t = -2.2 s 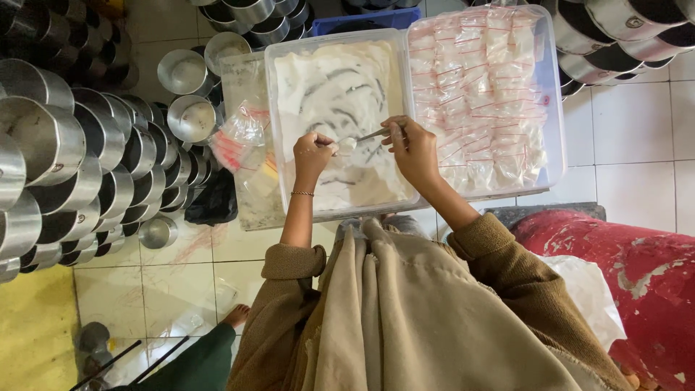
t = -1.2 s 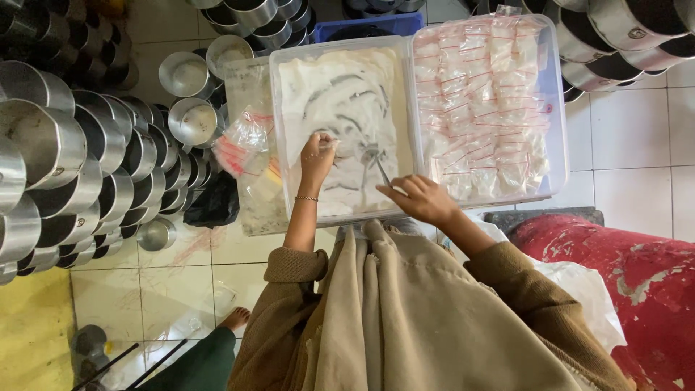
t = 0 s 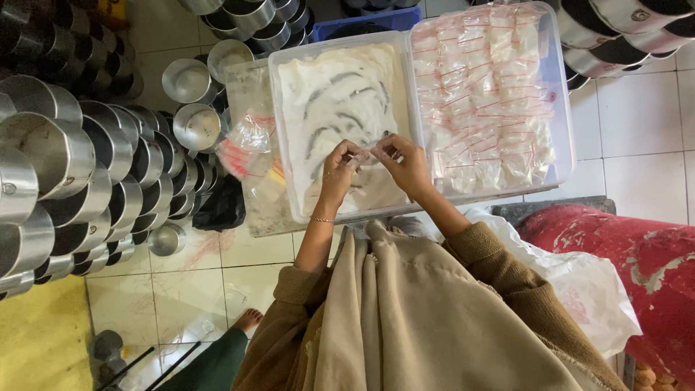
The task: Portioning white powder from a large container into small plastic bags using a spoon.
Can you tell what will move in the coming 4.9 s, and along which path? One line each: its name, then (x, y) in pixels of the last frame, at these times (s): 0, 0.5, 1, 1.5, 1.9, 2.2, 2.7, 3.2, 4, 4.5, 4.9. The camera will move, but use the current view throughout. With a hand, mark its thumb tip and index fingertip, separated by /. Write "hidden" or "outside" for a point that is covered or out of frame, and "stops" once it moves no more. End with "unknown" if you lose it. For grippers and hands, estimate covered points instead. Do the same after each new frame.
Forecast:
small clear zip bag: (366, 159) (366, 157) (392, 150) (465, 126) (529, 85) (547, 57) (532, 70) (487, 77) hidden hidden hidden
left hand: (366, 155)/(363, 156) (360, 150)/(364, 152) (391, 152)/(389, 146) (450, 128)/(450, 125) (510, 98)/(515, 86) (533, 71)/(530, 58) (522, 79)/(523, 59) (476, 82)/(487, 76) (267, 165)/(261, 170) (273, 185)/(257, 178) (264, 183)/(261, 181)
right hand: (376, 151)/(380, 150) (376, 156)/(377, 149) (404, 152)/(404, 149) (467, 139)/(470, 132) (541, 89)/(527, 89) (560, 57)/(558, 55) (540, 78)/(550, 56) (502, 68)/(497, 63) (306, 166)/(300, 166) (268, 175)/(271, 169) (265, 177)/(265, 170)

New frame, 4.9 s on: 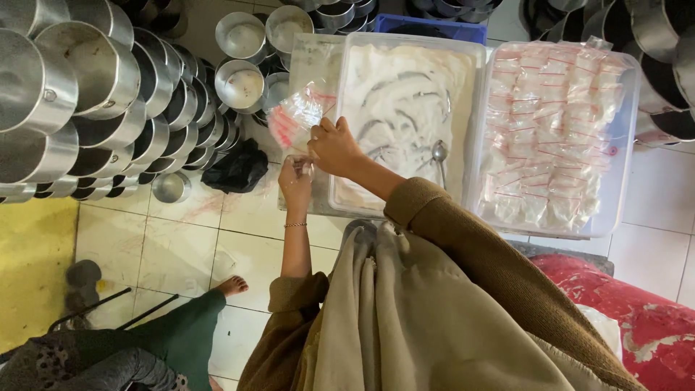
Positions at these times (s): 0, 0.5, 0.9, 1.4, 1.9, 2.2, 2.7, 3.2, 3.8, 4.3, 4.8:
small clear zip bag: (303, 162) (300, 156) (377, 149) (416, 160) (413, 166) (417, 172) (414, 174) (413, 173) (409, 173) (415, 175) (415, 179)
left hand: (309, 163)/(306, 160) (300, 161)/(297, 151) (379, 143)/(373, 140) (419, 155)/(420, 150) (417, 160)/(414, 158) (420, 167)/(419, 163) (416, 170)/(417, 165) (415, 168)/(411, 163) (413, 165)/(412, 163) (420, 170)/(416, 163) (419, 172)/(419, 167)
right hand: (316, 158)/(318, 151) (331, 141)/(329, 139) (386, 144)/(389, 140) (428, 160)/(435, 153) (431, 171)/(432, 163) (431, 172)/(437, 165) (430, 172)/(435, 168) (428, 173)/(431, 167) (424, 175)/(427, 166) (430, 172)/(431, 165) (427, 176)/(432, 170)

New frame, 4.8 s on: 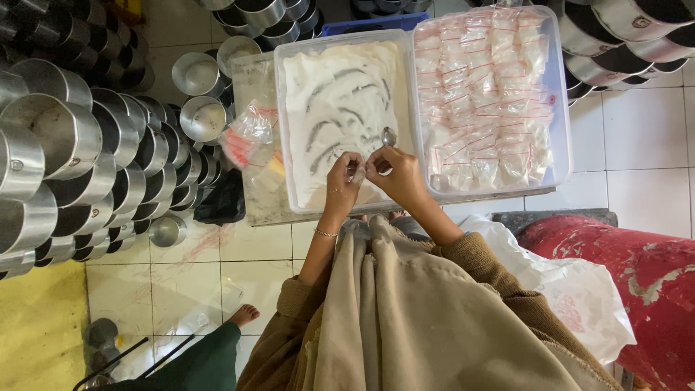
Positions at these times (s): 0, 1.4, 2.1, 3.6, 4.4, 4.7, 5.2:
left hand: (363, 165)/(362, 160) (370, 169)/(367, 165) (366, 169)/(365, 163) (375, 165)/(372, 155) stops
right hand: (368, 167)/(372, 161) (375, 177)/(378, 164) (375, 171)/(375, 165) (383, 163)/(385, 160) (380, 171)/(386, 162) (381, 167)/(385, 157) (383, 163)/(384, 158)

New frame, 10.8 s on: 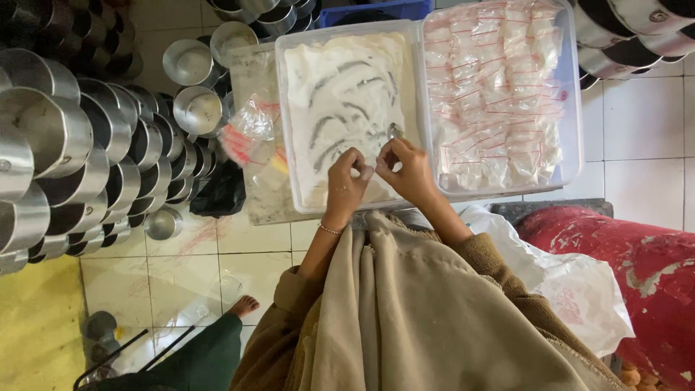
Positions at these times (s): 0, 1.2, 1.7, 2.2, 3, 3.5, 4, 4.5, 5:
metal spoon: (395, 134) (391, 143) (393, 144) (357, 152) (352, 156) (358, 106) (329, 77) (337, 128) (366, 132)
small clear zip bag: (369, 171) (313, 172) (297, 179) (298, 178) (300, 179) (301, 182) (298, 182) (279, 171) (293, 152)
left hand: (366, 166)/(359, 165) (316, 165)/(316, 159) (304, 171)/(299, 170) (304, 172)/(299, 170) (306, 171)/(300, 169) (310, 173)/(300, 174) (306, 173)/(298, 175) (286, 163)/(279, 165) (300, 143)/(293, 144)
right hand: (379, 163)/(386, 158) (405, 183)/(404, 174) (412, 179)/(414, 174) (386, 160)/(391, 159) (377, 177)/(385, 176) (383, 99)/(378, 97) (351, 76)/(346, 78) (369, 109)/(360, 113) (408, 112)/(398, 117)

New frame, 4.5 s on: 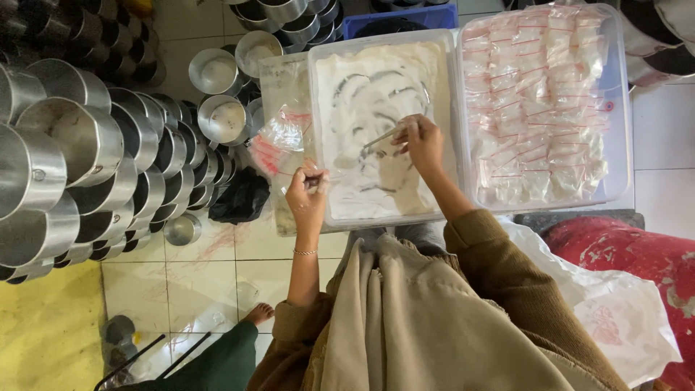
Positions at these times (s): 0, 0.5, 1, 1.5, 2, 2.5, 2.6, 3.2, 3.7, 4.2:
metal spoon: (380, 139) (411, 144) (413, 142) (390, 155) (407, 149) (372, 143) (371, 165) (414, 156) (420, 162) (404, 150)
small clear zip bag: (320, 182) (335, 163) (356, 161) (360, 157) (356, 161) (319, 152) (316, 154) (342, 156) (355, 161) (358, 164)
left hand: (327, 175)/(320, 176) (341, 154)/(335, 155) (362, 154)/(356, 154) (366, 149)/(362, 149) (358, 153)/(354, 151) (320, 145)/(315, 145) (317, 145)/(313, 147) (347, 150)/(341, 149) (359, 157)/(354, 154) (362, 160)/(358, 158)
right hand: (411, 120)/(401, 124) (454, 124)/(442, 129) (457, 122)/(445, 127) (400, 151)/(402, 147) (422, 151)/(424, 148) (397, 127)/(388, 128) (388, 141)/(382, 148) (453, 135)/(441, 140) (465, 138)/(455, 142) (445, 132)/(434, 135)

